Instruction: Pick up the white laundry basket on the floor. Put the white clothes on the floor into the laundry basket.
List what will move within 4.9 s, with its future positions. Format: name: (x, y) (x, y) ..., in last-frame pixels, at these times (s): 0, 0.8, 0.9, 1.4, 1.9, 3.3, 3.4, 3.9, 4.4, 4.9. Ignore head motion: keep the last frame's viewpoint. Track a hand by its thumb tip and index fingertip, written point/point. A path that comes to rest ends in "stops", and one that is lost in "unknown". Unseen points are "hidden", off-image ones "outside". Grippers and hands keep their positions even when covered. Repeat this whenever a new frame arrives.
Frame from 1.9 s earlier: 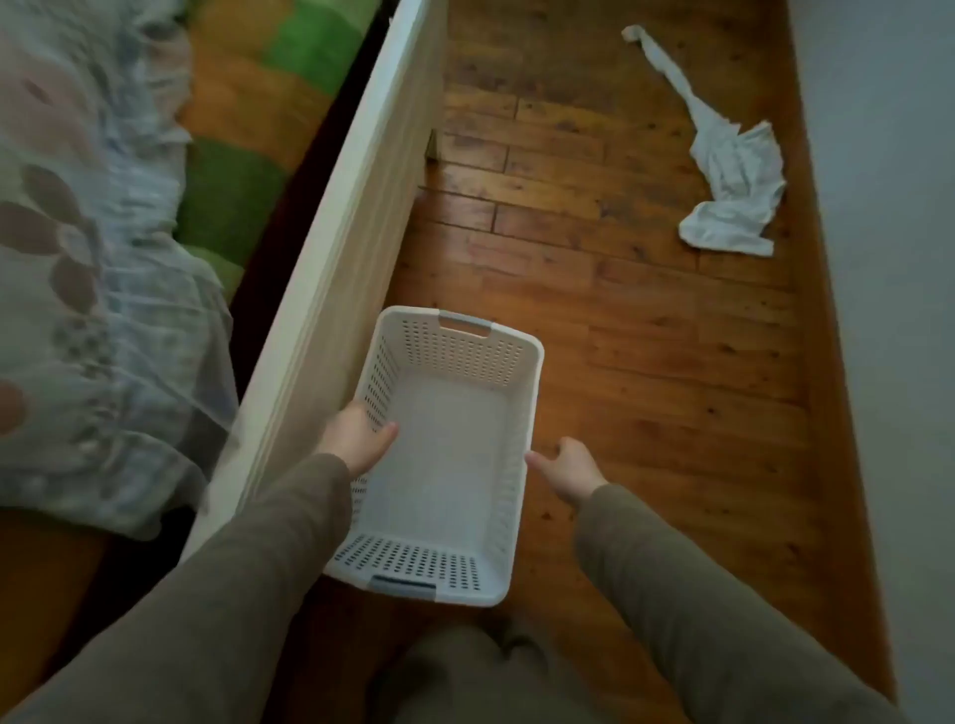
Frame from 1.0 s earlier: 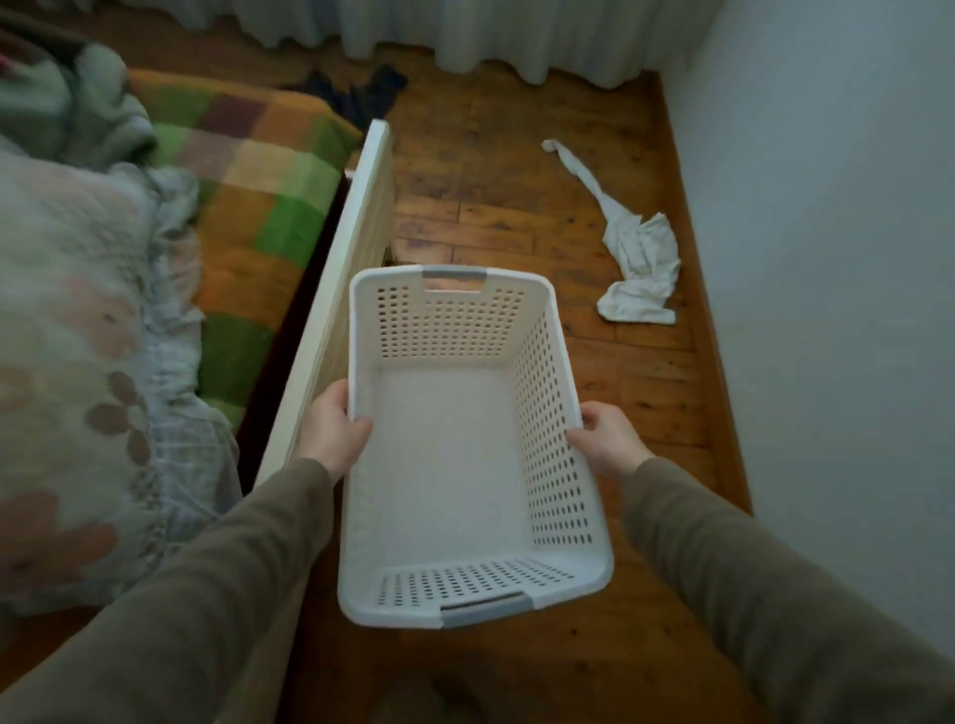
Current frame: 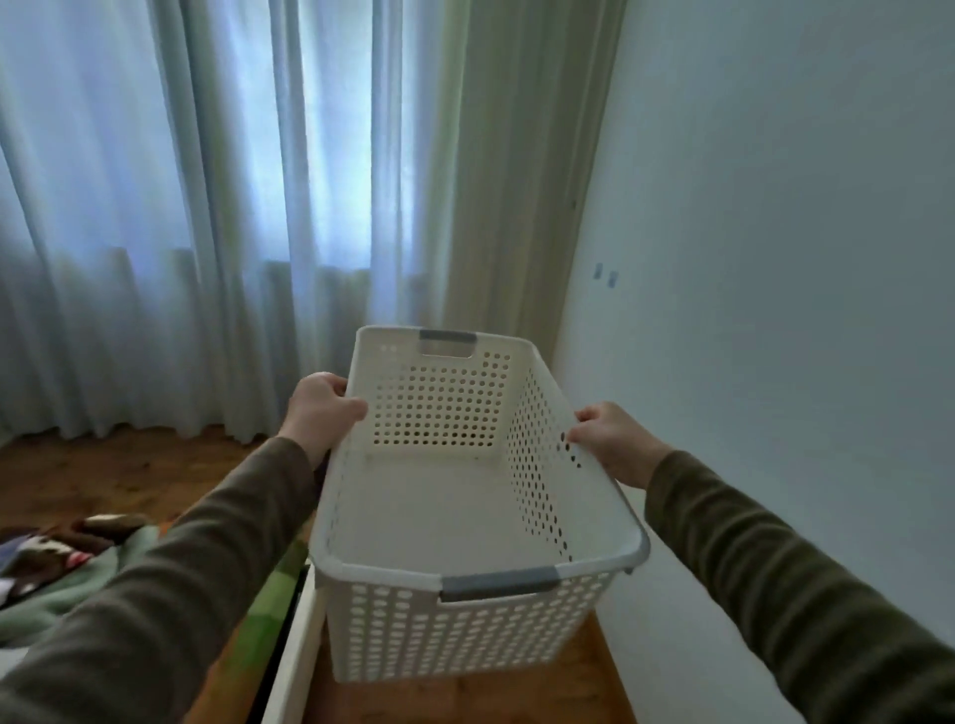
white plastic laundry basket: (466, 500) (509, 378) (503, 363) (511, 331) (518, 335) (477, 523) (477, 528) (482, 534) stops
left hand: (364, 410)/(366, 396) (433, 318)/(431, 316) (433, 307)/(434, 306) (459, 293)/(460, 292) (475, 318)/(470, 314) (454, 505)/(449, 498) (454, 509)/(449, 502) (457, 515)/(452, 507) (461, 515)/(460, 510) (465, 513)/(465, 507)
right hand: (567, 435)/(553, 440) (572, 327)/(564, 331) (564, 317)/(557, 323) (561, 305)/(556, 306) (554, 317)/(551, 318) (508, 513)/(504, 513) (508, 518)/(505, 518) (514, 525)/(509, 525) (517, 528)/(511, 528) (525, 566)/(538, 549)

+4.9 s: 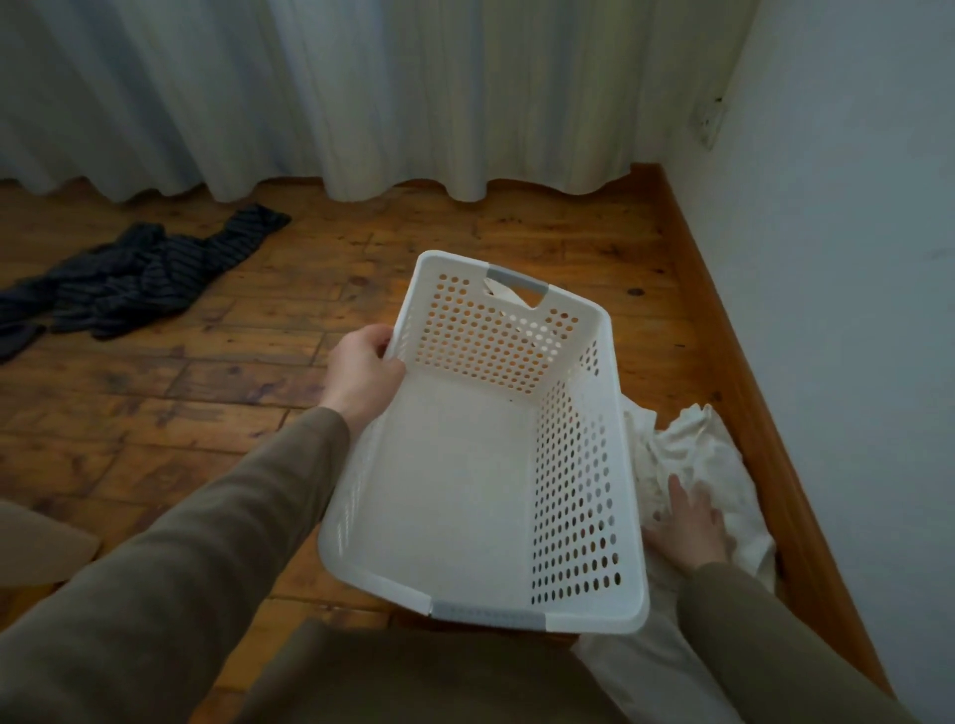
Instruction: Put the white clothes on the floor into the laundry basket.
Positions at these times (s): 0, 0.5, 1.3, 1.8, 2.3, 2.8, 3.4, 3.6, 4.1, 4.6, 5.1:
white long-sleeved garment: (679, 530) (678, 515) (611, 421) (532, 469) (497, 548) (507, 534) (512, 520) (510, 519) (486, 526) (475, 551) (477, 550)
left hand: (403, 358)/(415, 338) (403, 359)/(414, 337) (433, 345)/(439, 328) (405, 360)/(420, 341) (420, 356)/(430, 340) (413, 361)/(424, 344) (396, 362)/(414, 348) (395, 359)/(414, 343) (390, 365)/(406, 353) (380, 375)/(394, 365) (380, 382)/(395, 363)
right hand: (626, 524)/(674, 475) (666, 533)/(671, 516) (586, 346)/(583, 327) (423, 461)/(415, 472) (437, 481)/(443, 459) (690, 549)/(635, 580) (656, 388)/(643, 377) (648, 379)/(634, 387) (482, 416)/(468, 366) (487, 461)/(493, 420) (588, 468)/(596, 459)

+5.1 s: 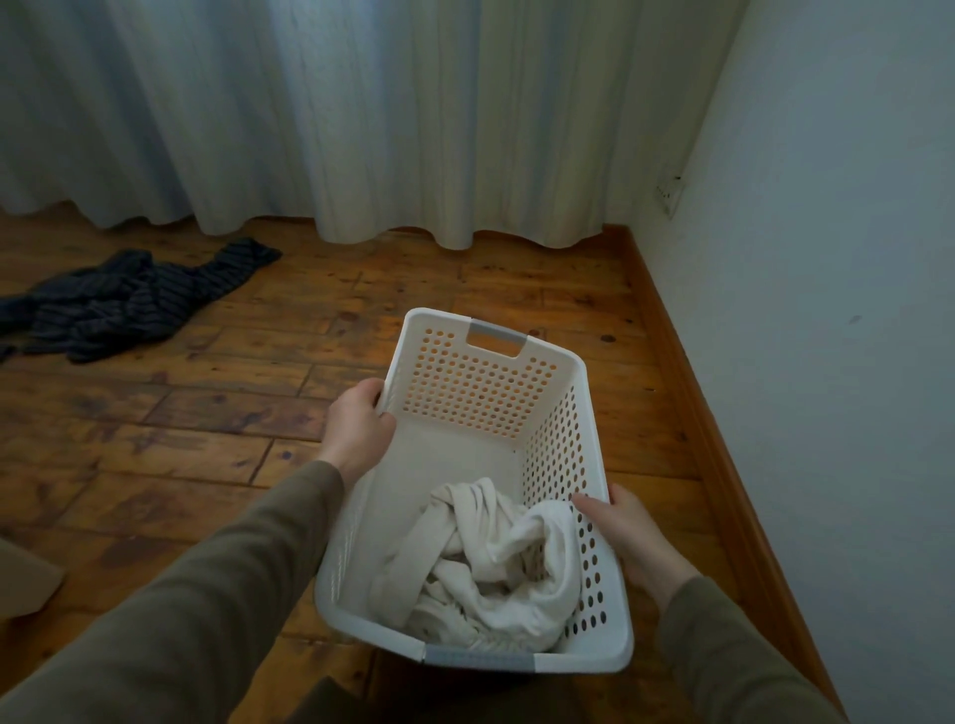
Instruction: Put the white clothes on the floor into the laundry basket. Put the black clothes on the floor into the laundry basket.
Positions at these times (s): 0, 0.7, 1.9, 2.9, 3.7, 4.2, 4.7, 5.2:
white plastic laundry basket: (477, 496) (460, 373) hidden hidden outside outside outside outside
white long-sleeved garment: (480, 567) (490, 438) hidden hidden outside outside outside outside
left hand: (385, 411)/(398, 395) (346, 314)/(351, 295) unknown
right hand: (573, 498)/(579, 491) (564, 344)/(562, 339) unknown

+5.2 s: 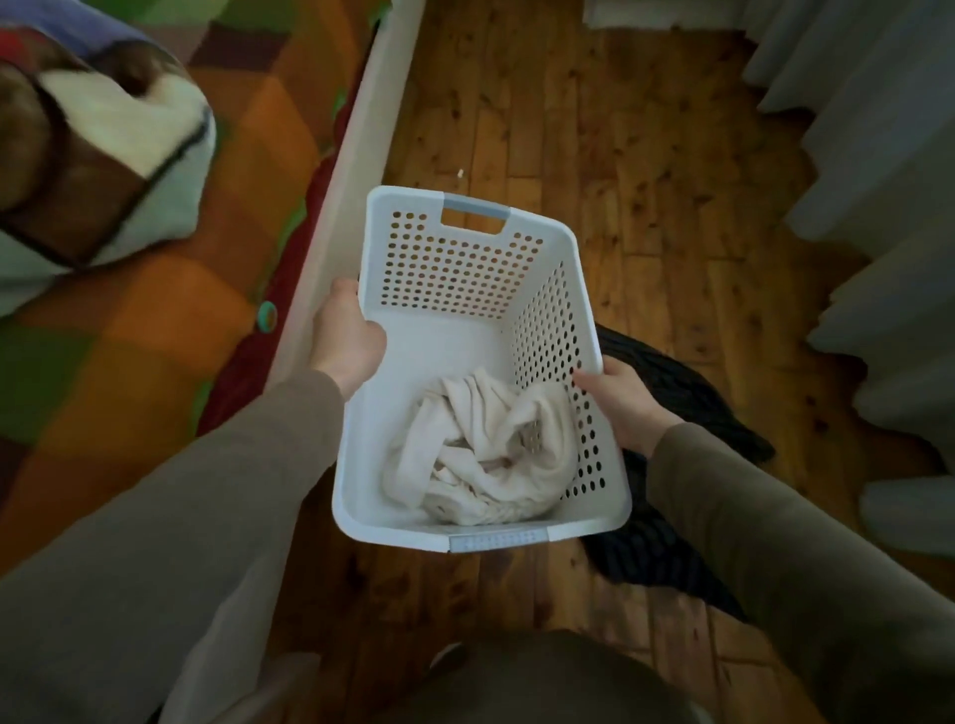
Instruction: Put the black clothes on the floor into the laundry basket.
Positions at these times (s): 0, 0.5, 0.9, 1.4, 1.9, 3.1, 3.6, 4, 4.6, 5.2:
white plastic laundry basket: (477, 376) (491, 424) (512, 438) (522, 442) (528, 447) (535, 446) (541, 449) (535, 447) (535, 448) (527, 446)
white long-sleeved garment: (480, 448) (486, 479) (500, 489) (510, 491) (516, 495) hidden hidden hidden hidden hidden
black striped garment: (664, 478) (664, 478) (664, 478) (664, 478) (658, 474) (569, 484) (552, 456) (548, 454) (550, 457) (526, 460)
left hand: (368, 316)/(373, 288) (429, 379)/(428, 355) (465, 387)/(464, 353) (484, 387)/(484, 348) (498, 391)/(498, 353) (497, 387)/(501, 357) (511, 389)/(514, 359) (503, 386)/(507, 354) (503, 387)/(506, 353) (494, 388)/(491, 361)
right hand: (574, 374)/(566, 369) (562, 426)/(556, 417) (632, 428)/(637, 416) (612, 492)/(655, 447) (656, 451)/(666, 434) (526, 446)/(521, 440) (655, 462)/(616, 483) (625, 479)/(604, 503) (644, 394)/(622, 402) (514, 450)/(490, 419)

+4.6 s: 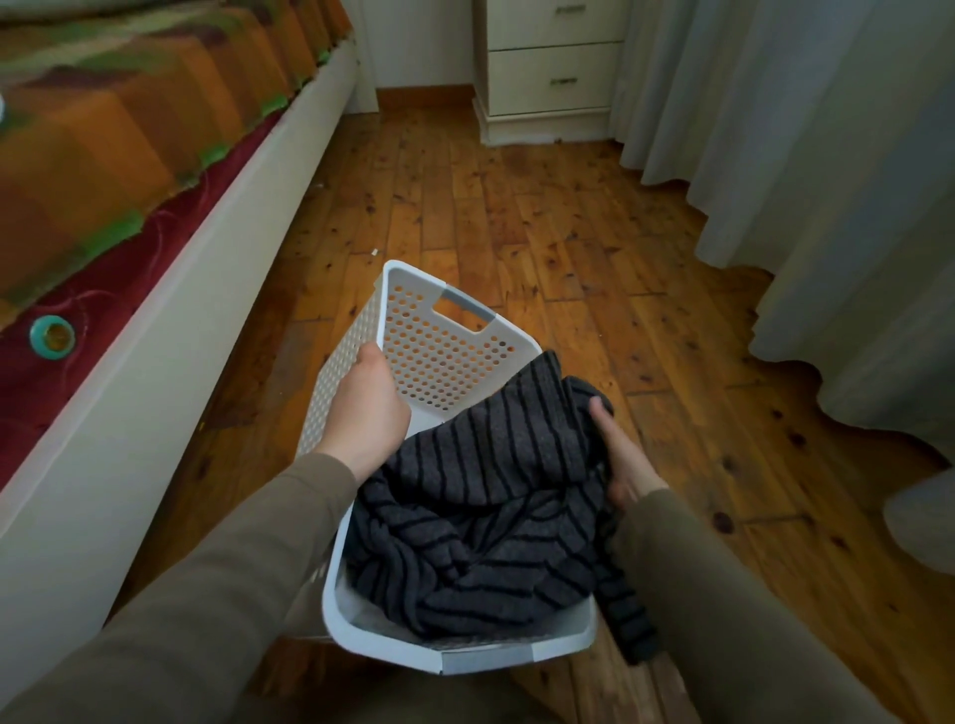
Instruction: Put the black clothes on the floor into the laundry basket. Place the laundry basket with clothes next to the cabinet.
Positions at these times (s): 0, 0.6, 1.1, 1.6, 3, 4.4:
white plastic laundry basket: (443, 475) (432, 474) (420, 476) (414, 478) outside hidden
black striped garment: (485, 511) (435, 500) (418, 522) (405, 527) outside hidden
left hand: (384, 386)/(388, 346) (372, 390)/(369, 360) (349, 396)/(348, 362) (333, 401)/(331, 365) outside unknown
right hand: (583, 396)/(562, 418) (414, 480)/(379, 445) (375, 594)/(340, 564) (482, 420)/(475, 396) outside unknown

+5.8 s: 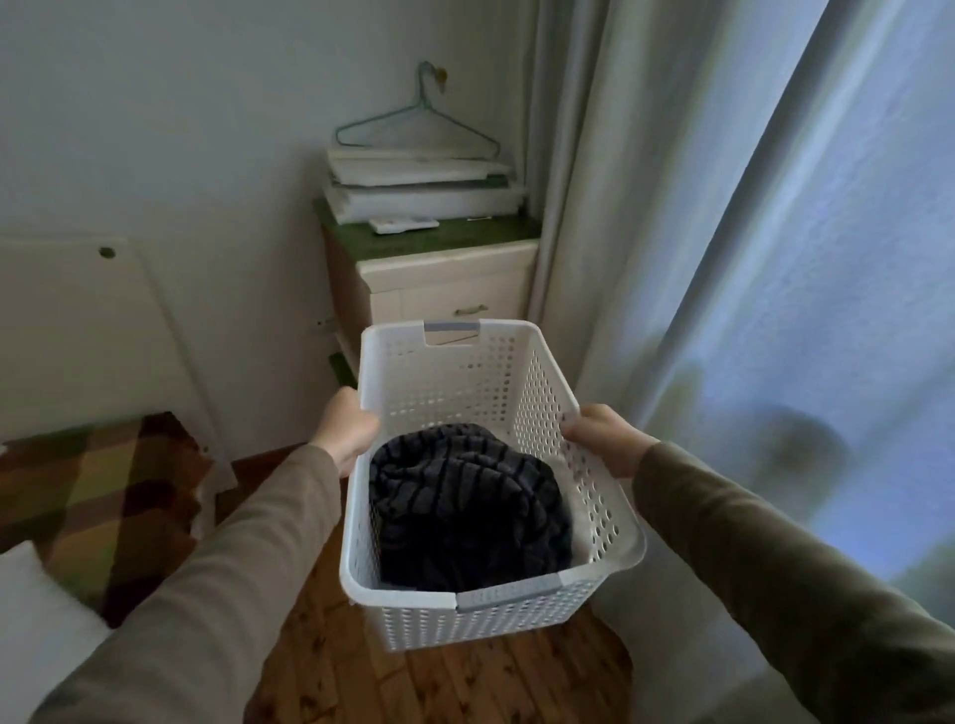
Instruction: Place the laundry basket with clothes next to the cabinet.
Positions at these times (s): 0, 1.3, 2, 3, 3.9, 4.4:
white plastic laundry basket: (477, 478) (475, 472) (469, 555) (470, 575) (448, 542) (447, 529)
white long-sleeved garment: (564, 485) (514, 506) (496, 590) (492, 608) (449, 576) (443, 561)
black striped garment: (469, 508) (463, 491) (460, 571) (461, 590) (439, 550) (438, 536)
left hand: (363, 422)/(374, 412) (432, 432)/(439, 423) (434, 526)/(438, 514) (433, 576)/(434, 562) (395, 536)/(391, 530) (393, 514)/(391, 510)
right hand: (565, 435)/(556, 435) (532, 473)/(531, 478) (510, 562)/(514, 559) (508, 574)/(513, 578) (468, 561)/(467, 556) (462, 545)/(459, 545)

